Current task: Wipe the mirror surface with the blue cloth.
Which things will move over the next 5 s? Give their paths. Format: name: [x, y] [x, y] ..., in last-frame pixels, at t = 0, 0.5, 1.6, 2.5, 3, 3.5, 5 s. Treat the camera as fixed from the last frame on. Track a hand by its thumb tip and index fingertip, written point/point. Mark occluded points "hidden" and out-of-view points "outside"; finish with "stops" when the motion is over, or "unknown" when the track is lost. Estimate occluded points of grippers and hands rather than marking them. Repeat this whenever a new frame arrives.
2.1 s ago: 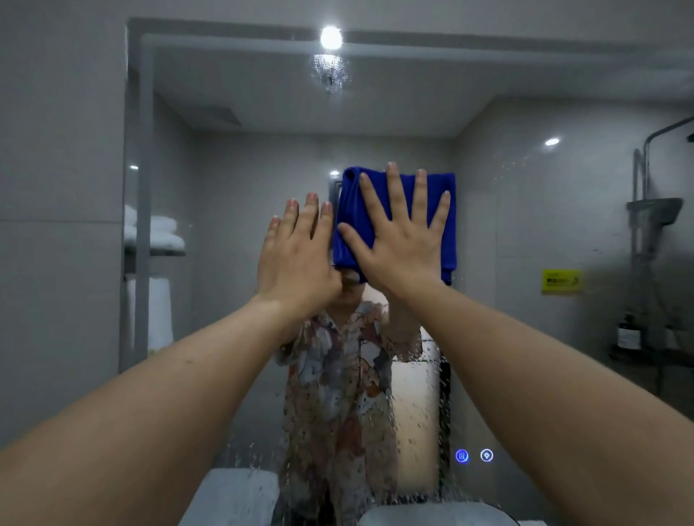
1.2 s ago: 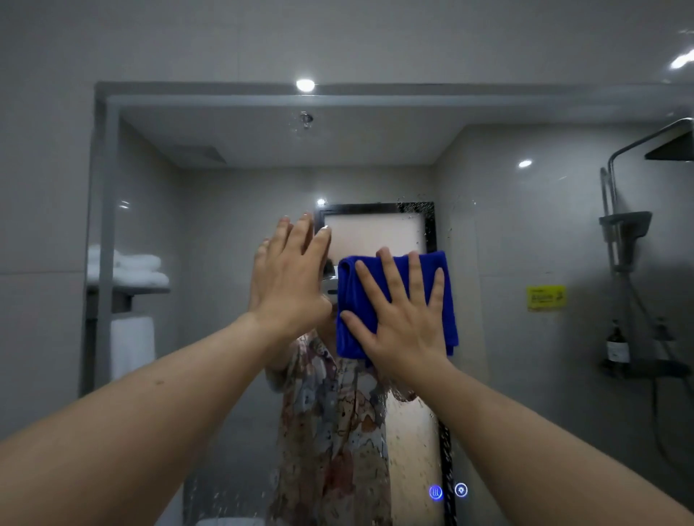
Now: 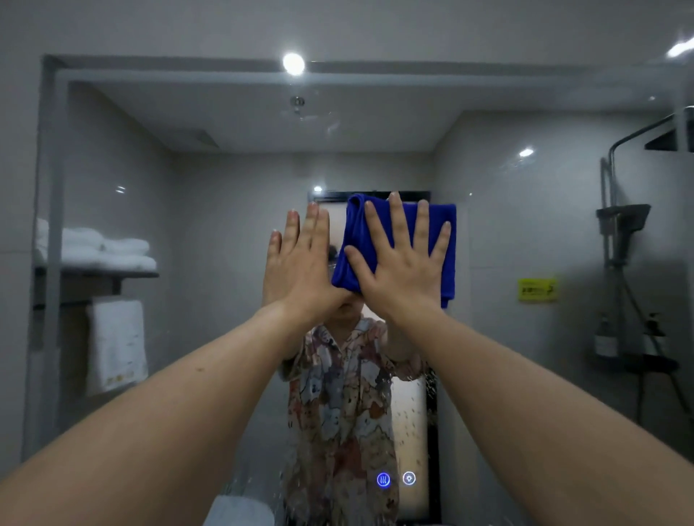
folded blue cloth: [397, 249] [418, 297] [465, 183] [503, 286] [510, 281] [516, 153] [584, 189]
left hand: [368, 283]/[318, 202] [366, 286]/[320, 205] [450, 283]/[406, 206] [441, 287]/[401, 213] [446, 289]/[399, 213] [440, 285]/[397, 212] [528, 271]/[512, 233]
right hand: [353, 248]/[376, 201] [378, 293]/[399, 249] [421, 178]/[440, 134] [460, 287]/[477, 241] [465, 285]/[478, 236] [476, 145]/[503, 106] [549, 182]/[564, 141]

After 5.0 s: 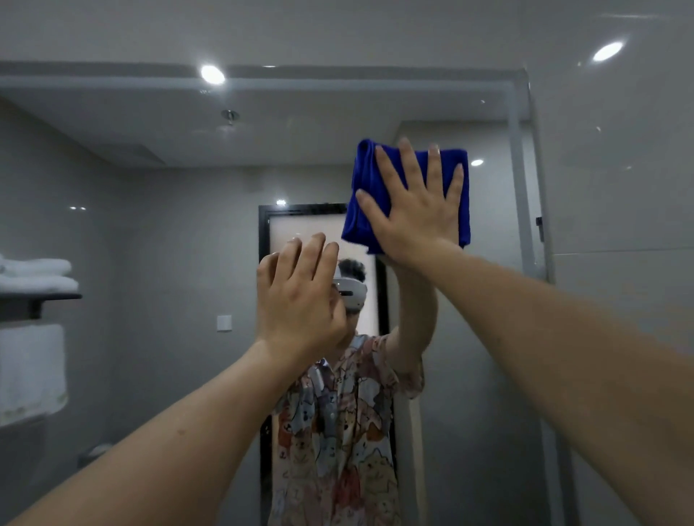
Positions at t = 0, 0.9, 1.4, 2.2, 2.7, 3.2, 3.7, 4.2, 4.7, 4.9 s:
folded blue cloth: [409, 197] [461, 339] [481, 223] [407, 154] [274, 154] [176, 164] outside outside [34, 296] [109, 295]
left hand: [337, 290]/[328, 247] [393, 297]/[383, 259] [395, 283]/[378, 246] [336, 272]/[321, 233] [155, 287]/[144, 253] [13, 288]/[5, 248] outside outside outside [0, 369]/[10, 320]
right hand: [365, 191]/[386, 147] [416, 346]/[427, 292] [439, 218]/[455, 170] [358, 150]/[381, 103] [212, 150]/[243, 100] [112, 158]/[150, 107] outside outside outside [42, 311]/[76, 250]

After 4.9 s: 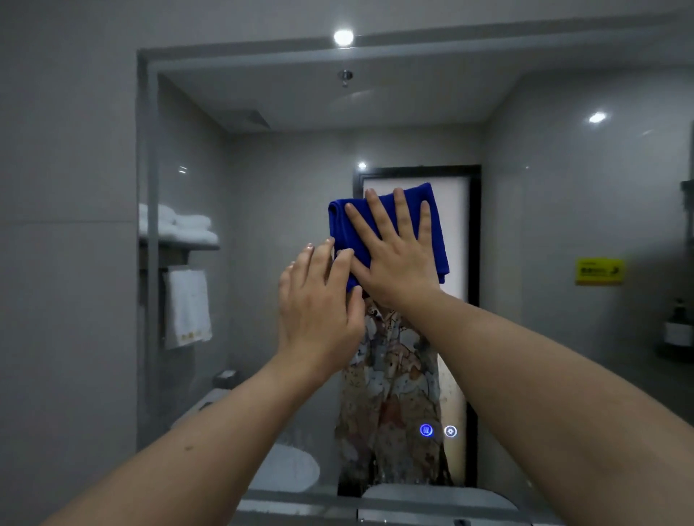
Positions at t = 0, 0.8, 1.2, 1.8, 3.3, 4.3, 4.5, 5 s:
folded blue cloth: [387, 240] [636, 248] outside outside [667, 264] [614, 444] [596, 383] [562, 262]
left hand: [354, 288]/[344, 253] [596, 298]/[576, 258] [653, 319]/[626, 279] [655, 334]/[625, 293] [604, 347]/[577, 304] [550, 360]/[528, 315] [548, 352]/[529, 308] [494, 318]/[473, 281]
right hand: [345, 249]/[356, 202] [588, 251]/[602, 202] [658, 267]/[677, 216] [677, 320]/outside [613, 265]/[631, 216] [557, 450]/[571, 394] [541, 390]/[558, 337] [508, 264]/[530, 216]

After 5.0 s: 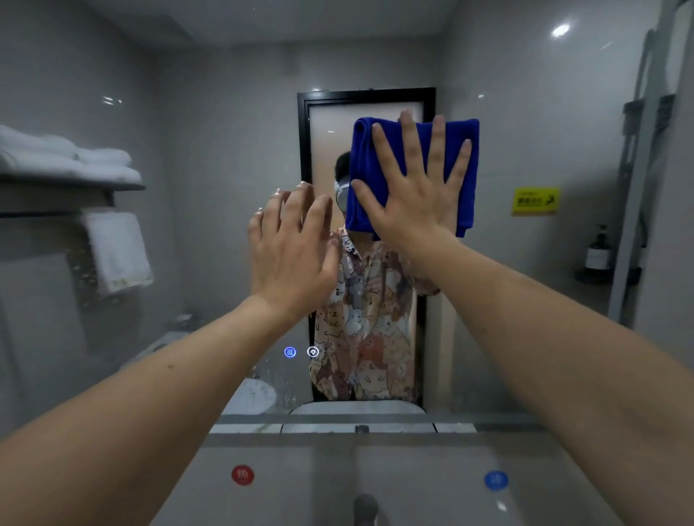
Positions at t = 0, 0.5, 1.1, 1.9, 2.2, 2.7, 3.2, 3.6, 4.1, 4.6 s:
folded blue cloth: [414, 177] [395, 248] [386, 325] [316, 238] [291, 241] [236, 278] [324, 302] [294, 304] [203, 305] [135, 310]
left hand: [332, 238]/[318, 200] [299, 263]/[287, 221] [293, 295]/[285, 252] [229, 280]/[220, 237] [191, 270]/[184, 231] [168, 284]/[163, 243] [209, 291]/[201, 251] [163, 293]/[155, 253] [63, 310]/[53, 272] outside
right hand: [358, 180]/[384, 125] [346, 251]/[375, 202] [343, 329]/[367, 283] [266, 243]/[291, 192] [241, 244]/[269, 193] [190, 282]/[210, 234] [285, 310]/[301, 262] [250, 309]/[270, 261] [157, 311]/[174, 262] [91, 318]/[101, 269]

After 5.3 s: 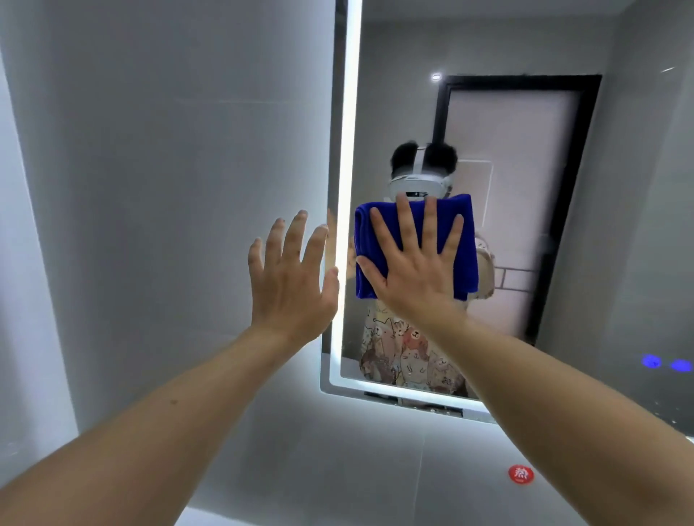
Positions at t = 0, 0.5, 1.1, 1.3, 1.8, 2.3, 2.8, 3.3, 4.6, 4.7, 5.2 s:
folded blue cloth: [416, 248] [390, 226] [401, 351] [424, 351] [544, 357] [608, 365] outside outside [573, 411] [577, 412] [513, 404]
left hand: [335, 268]/[319, 228] [323, 280]/[307, 241] [339, 322]/[328, 284] [363, 333]/[353, 292] [478, 348]/[467, 307] [541, 348]/[524, 303] [607, 353]/[584, 307] [619, 359]/[592, 311] [526, 368]/[514, 323] [527, 368]/[516, 324] [445, 377]/[433, 334]
right hand: [365, 255]/[381, 206] [341, 233]/[358, 187] [361, 372]/[358, 330] [386, 373]/[383, 330] [499, 377]/[503, 330] [558, 380]/[566, 332] [640, 390]/[656, 339] [667, 393]/outside [524, 417]/[542, 374] [527, 420]/[544, 376] [465, 418]/[477, 375]

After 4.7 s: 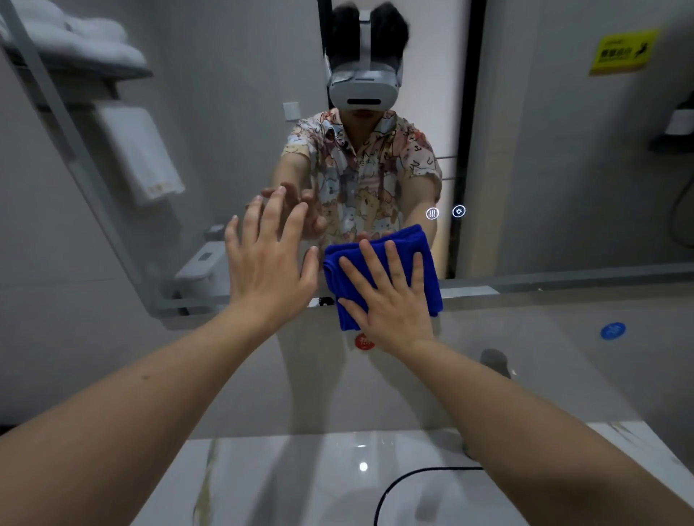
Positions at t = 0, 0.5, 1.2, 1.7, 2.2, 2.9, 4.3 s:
folded blue cloth: [384, 278] [329, 285] [219, 291] [198, 286] [316, 276] [452, 268] [554, 247]
left hand: [312, 247]/[297, 205] [240, 275]/[223, 235] [113, 300]/[94, 265] [102, 294]/[81, 259] [228, 275]/[213, 235] [388, 241]/[374, 193] [491, 245]/[487, 194]
right hand: [344, 296]/[350, 252] [290, 308]/[289, 265] [189, 317]/[171, 277] [172, 316]/[148, 278] [287, 304]/[271, 263] [415, 294]/[411, 251] [507, 266]/[520, 217]

